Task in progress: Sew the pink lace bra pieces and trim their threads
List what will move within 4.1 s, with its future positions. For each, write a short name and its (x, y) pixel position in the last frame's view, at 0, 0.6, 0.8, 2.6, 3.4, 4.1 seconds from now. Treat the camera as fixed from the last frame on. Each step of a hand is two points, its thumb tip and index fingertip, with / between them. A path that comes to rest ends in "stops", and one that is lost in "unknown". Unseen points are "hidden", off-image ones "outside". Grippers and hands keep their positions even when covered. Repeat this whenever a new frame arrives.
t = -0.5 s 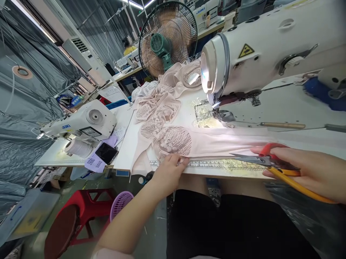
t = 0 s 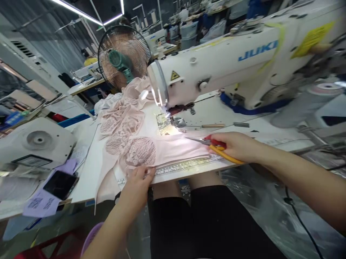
red and orange scissors: (206, 151) (200, 143) (196, 143) (201, 144) (198, 143) (181, 189)
left hand: (139, 184)/(154, 170) (139, 181)/(154, 168) (138, 181)/(153, 168) (143, 184)/(154, 169) (136, 181)/(152, 168) (153, 183)/(157, 171)

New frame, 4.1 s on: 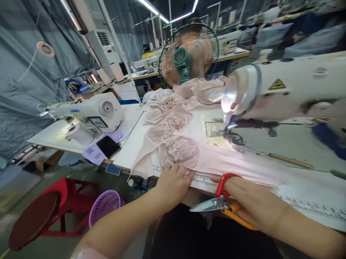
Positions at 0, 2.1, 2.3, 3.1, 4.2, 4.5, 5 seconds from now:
red and orange scissors: (223, 204) hidden (208, 200) (206, 200) (201, 202) stops
left hand: (188, 182)/(193, 172) (165, 165)/(165, 167) (164, 166)/(165, 167) (164, 166)/(164, 167) (164, 165)/(166, 166) (164, 165)/(166, 165) (177, 178)/(180, 177)

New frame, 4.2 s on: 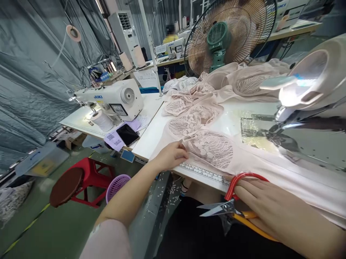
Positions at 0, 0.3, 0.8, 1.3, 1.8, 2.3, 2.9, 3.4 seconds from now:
red and orange scissors: (232, 207) (230, 207) (231, 207) (230, 206) outside outside (330, 184) (329, 184)
pink lace bra: (211, 148) (211, 149) (211, 146) (211, 146) (215, 141) (224, 143) (224, 143) (221, 142)
left hand: (186, 160)/(188, 161) (185, 159)/(188, 160) (202, 176)/(205, 175) (215, 179)/(220, 175) (205, 170)/(222, 173) (200, 165)/(218, 169) (203, 164)/(218, 168) (198, 166)/(216, 167)

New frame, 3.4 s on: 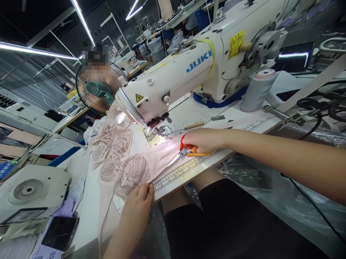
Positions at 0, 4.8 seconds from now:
pink lace bra: (135, 171) (174, 214)
left hand: (138, 202)/(151, 186) outside/(163, 243)

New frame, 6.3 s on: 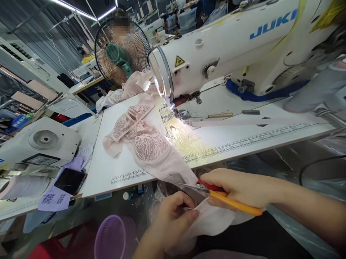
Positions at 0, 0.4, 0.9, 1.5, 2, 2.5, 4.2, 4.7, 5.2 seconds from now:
red and orange scissors: (207, 191) (205, 191) (199, 187) (198, 178) (193, 186) (218, 177) hidden (289, 214) (243, 219)
pink lace bra: (203, 217) (214, 223) (212, 219) (208, 213) (207, 213) (205, 210) hidden (215, 205) (215, 201)
left hand: (202, 212)/(195, 214) (203, 214)/(192, 220) (205, 217)/(194, 222) (193, 200)/(186, 209) (195, 200)/(187, 207) (196, 194)/(190, 203) unknown
right hand: (209, 203)/(219, 196) (211, 204)/(218, 193) (206, 201)/(212, 192) (201, 196)/(207, 192) (201, 195)/(208, 187) (209, 188)/(209, 183) unknown

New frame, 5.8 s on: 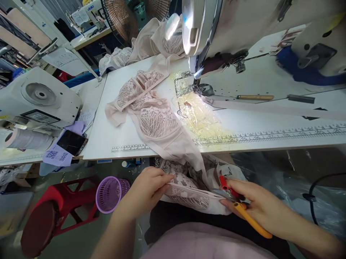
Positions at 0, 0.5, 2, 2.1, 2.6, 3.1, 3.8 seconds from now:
red and orange scissors: (234, 199) (275, 194) (254, 195) (252, 194) (252, 196) (262, 194) (256, 197)
pink lace bra: (192, 194) (224, 211) (219, 204) (217, 205) (217, 205) (222, 203) (229, 204)
left hand: (168, 184)/(176, 179) (229, 199)/(229, 163) (237, 185)/(228, 188) (234, 184)/(227, 188) (234, 185)/(228, 187) (235, 188)/(222, 191) (239, 191)/(217, 194)
right hand: (223, 196)/(235, 204) (245, 201)/(240, 190) (263, 224)/(251, 211) (259, 222)/(253, 214) (247, 206)/(260, 217) (255, 209)/(269, 211) (246, 209)/(265, 207)

